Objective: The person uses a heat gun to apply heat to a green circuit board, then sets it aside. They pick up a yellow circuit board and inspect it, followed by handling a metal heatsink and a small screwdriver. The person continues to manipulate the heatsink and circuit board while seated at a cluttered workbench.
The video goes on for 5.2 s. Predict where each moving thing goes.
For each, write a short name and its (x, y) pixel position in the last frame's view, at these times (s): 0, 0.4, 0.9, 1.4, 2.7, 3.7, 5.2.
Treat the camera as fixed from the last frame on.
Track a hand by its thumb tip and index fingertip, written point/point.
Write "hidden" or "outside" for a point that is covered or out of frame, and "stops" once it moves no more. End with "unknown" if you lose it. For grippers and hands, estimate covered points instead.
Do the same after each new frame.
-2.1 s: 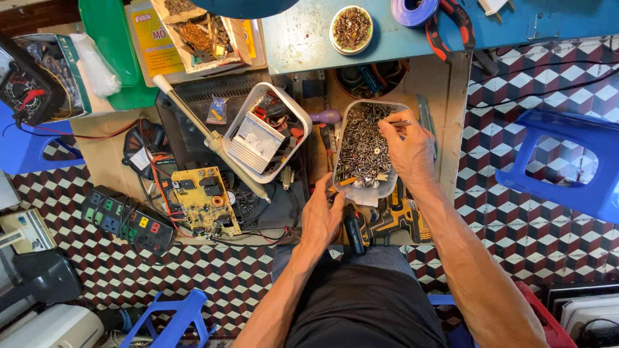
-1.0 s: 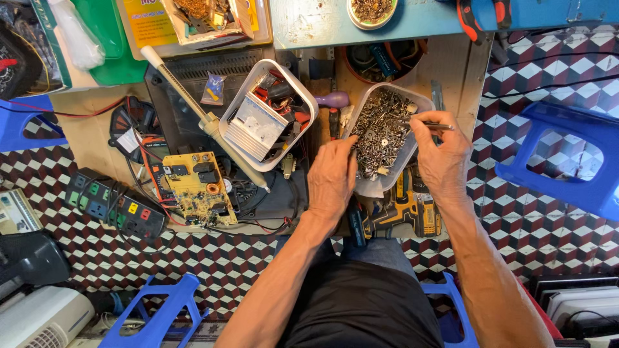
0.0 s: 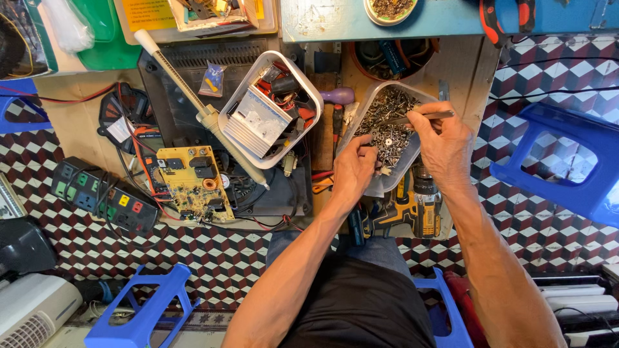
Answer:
metal tweezers: (426, 117) (421, 137) (426, 110) (430, 110) (456, 149) (430, 144) (310, 151)
finned aluminium heatsink: (257, 122) (257, 122) (257, 122) (257, 122) (257, 122) (257, 122) (276, 119)
small screw: hidden hidden hidden hidden (389, 142) (396, 153) hidden
left hand: (374, 148)/(371, 137) (378, 155)/(375, 131) (381, 162)/(375, 135) (380, 162)/(376, 136) (384, 145)/(376, 126) (388, 159)/(387, 131) (261, 132)/(240, 96)
right hand: (412, 114)/(416, 112) (414, 132)/(418, 130) (414, 105)/(422, 107) (418, 104)/(423, 106) (474, 140)/(474, 141) (407, 151)/(400, 148) (289, 154)/(289, 160)

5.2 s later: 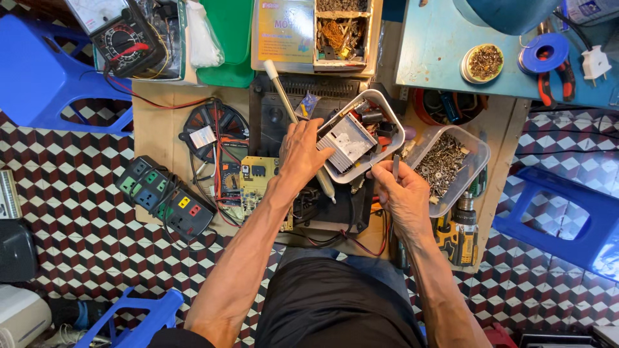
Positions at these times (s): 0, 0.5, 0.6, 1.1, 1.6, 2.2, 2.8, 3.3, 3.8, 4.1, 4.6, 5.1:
metal tweezers: (396, 167) (397, 172) (405, 174) (416, 183) (422, 182) (408, 174) (404, 168) (395, 161) (398, 163) (398, 163) (404, 164) (410, 170)
finned aluminium heatsink: (345, 143) (345, 138) (346, 138) (347, 134) (353, 135) (369, 143) (365, 148) (377, 155) (379, 155) (379, 156) (384, 158) (384, 159)
small screw: hidden hidden hidden (400, 170) (393, 171) (385, 172) (382, 168) hidden hidden hidden hidden hidden
left hand: (331, 152)/(319, 120) (342, 163)/(314, 129) (344, 163)/(314, 129) (345, 158)/(317, 132) (358, 161)/(324, 125) (369, 175)/(351, 132) (364, 164)/(353, 143) (372, 173)/(363, 154) (374, 175)/(364, 154) (375, 176)/(364, 154) (383, 177)/(371, 155) (383, 178)/(373, 156)
right hand: (377, 168)/(373, 174) (377, 169)/(378, 168) (382, 171)/(386, 170) (398, 178)/(411, 164) (400, 180)/(403, 174) (390, 174)/(388, 169) (387, 170)/(384, 168) (380, 160)/(382, 158) (383, 162)/(381, 162) (384, 163)/(382, 164) (390, 160)/(388, 165) (395, 167)/(392, 165)

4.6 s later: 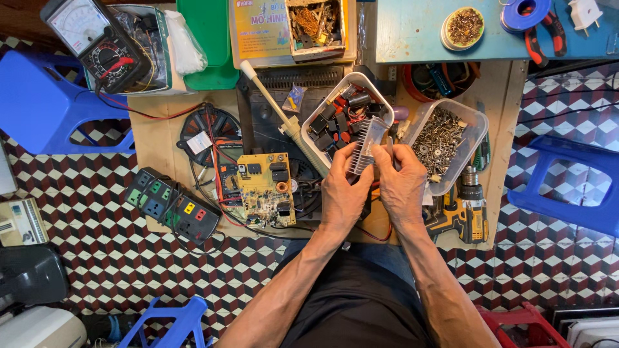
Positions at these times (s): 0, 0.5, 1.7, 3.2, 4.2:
metal tweezers: (391, 150) (397, 155) (397, 152) (490, 143) (463, 142)
clear plastic tub of screws: (444, 145) (444, 145) (444, 145) (465, 136) (446, 136)
finned aluminium heatsink: (369, 146) (369, 148) (372, 154) (338, 136) (338, 136)
left hand: (370, 165)/(357, 145) (371, 167)/(358, 146) (372, 171)/(364, 146) (418, 167)/(413, 144) (395, 149)/(398, 135)
right hand: (376, 147)/(375, 153) (381, 154)/(379, 153) (383, 155)/(378, 161) (478, 139)/(478, 133) (452, 143)/(452, 138)

